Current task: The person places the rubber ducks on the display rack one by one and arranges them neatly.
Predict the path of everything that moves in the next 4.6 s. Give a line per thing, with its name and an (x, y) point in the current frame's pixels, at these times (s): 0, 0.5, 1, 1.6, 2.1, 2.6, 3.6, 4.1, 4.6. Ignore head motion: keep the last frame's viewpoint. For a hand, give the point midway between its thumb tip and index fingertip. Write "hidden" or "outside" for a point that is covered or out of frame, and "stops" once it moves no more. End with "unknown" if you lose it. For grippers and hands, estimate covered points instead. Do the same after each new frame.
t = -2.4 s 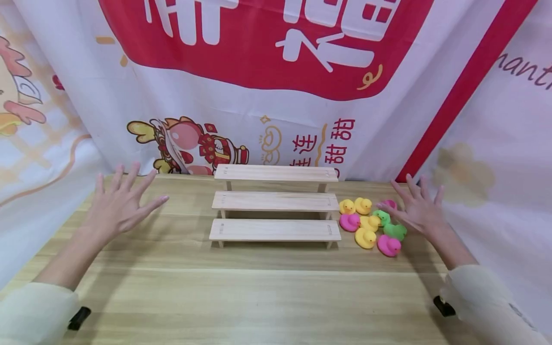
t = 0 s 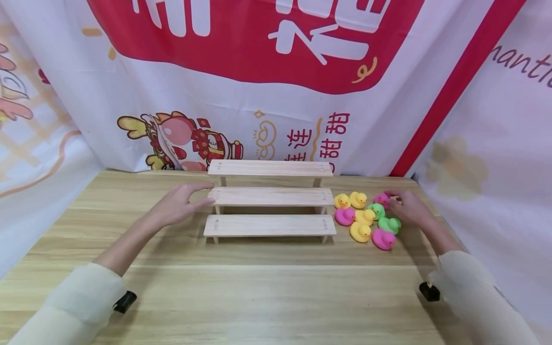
pink rubber duck: (383, 200) (381, 199) (382, 197) (380, 193) (371, 192) (362, 187) (351, 176) (347, 170) (334, 166)
right hand: (380, 196) (377, 198) (377, 196) (375, 191) (368, 190) (358, 186) (348, 174) (345, 167) (332, 163)

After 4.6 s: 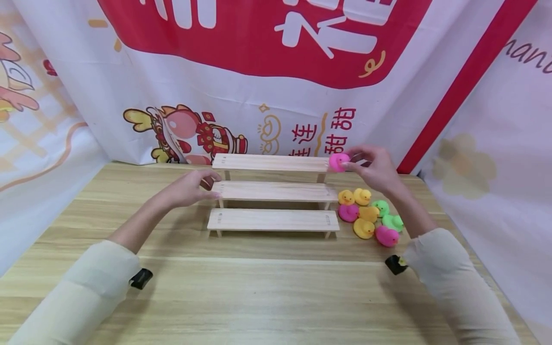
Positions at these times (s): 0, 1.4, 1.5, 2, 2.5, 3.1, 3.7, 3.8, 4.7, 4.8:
pink rubber duck: (339, 162) (296, 159) (293, 159) (280, 159) (265, 159) (251, 158) (241, 159) stops
right hand: (337, 159) (294, 155) (291, 155) (277, 156) (264, 156) (249, 154) (236, 154) stops

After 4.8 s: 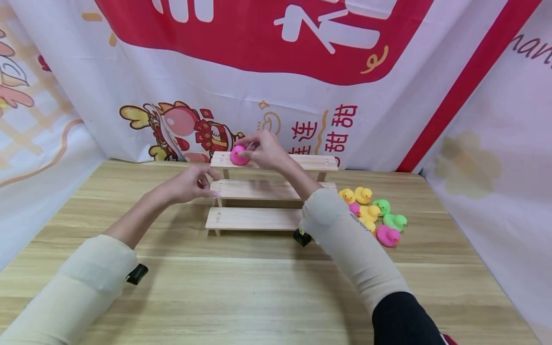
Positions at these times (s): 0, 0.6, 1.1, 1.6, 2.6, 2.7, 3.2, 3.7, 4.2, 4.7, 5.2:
right hand: (235, 151) (240, 147) (270, 148) (302, 151) (341, 172) (345, 174) (360, 182) (363, 189) (362, 192) (360, 191) (362, 183)

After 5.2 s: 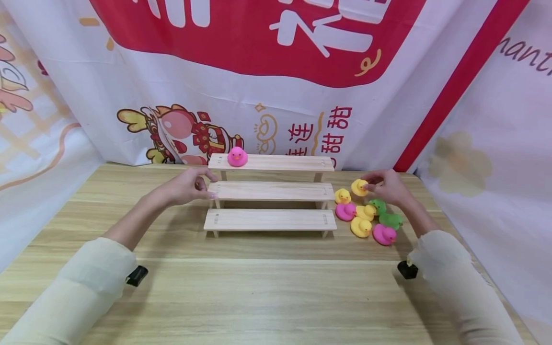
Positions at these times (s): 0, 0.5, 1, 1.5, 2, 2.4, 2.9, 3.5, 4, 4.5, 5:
yellow rubber duck: (360, 188) (357, 180) (353, 174) (347, 166) (338, 158) (325, 156) (309, 155) (293, 155) (282, 158) (278, 158) (275, 158)
right hand: (357, 183) (355, 177) (351, 171) (346, 162) (338, 155) (325, 153) (309, 151) (292, 151) (281, 152) (275, 152) (273, 153)

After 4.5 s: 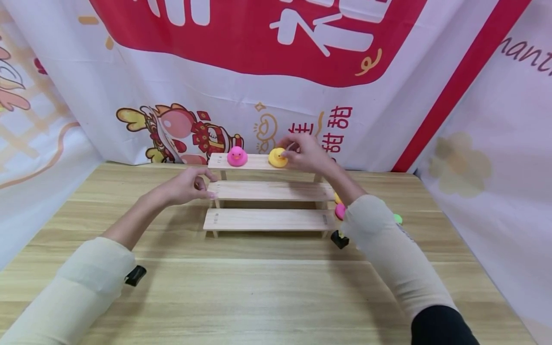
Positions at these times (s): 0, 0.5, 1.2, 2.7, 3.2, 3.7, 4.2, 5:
right hand: (275, 152) (273, 153) (272, 153) (323, 156) (341, 169) (360, 187) (371, 198) (369, 204)

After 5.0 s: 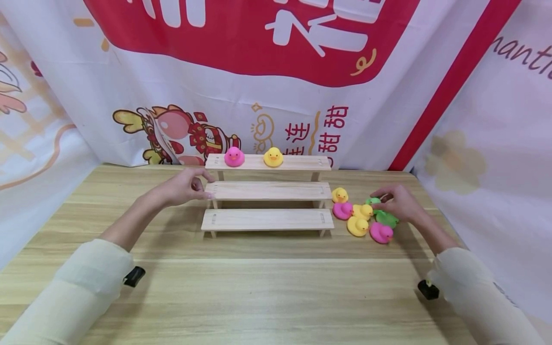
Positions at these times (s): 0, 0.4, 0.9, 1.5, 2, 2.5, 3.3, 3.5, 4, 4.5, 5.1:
green rubber duck: (373, 204) (373, 203) (371, 200) (364, 193) (356, 188) (351, 183) (345, 173) (342, 169) (336, 159) (325, 156) (316, 156)
right hand: (366, 203) (366, 202) (366, 197) (360, 188) (353, 183) (348, 180) (343, 170) (340, 166) (334, 156) (323, 153) (314, 153)

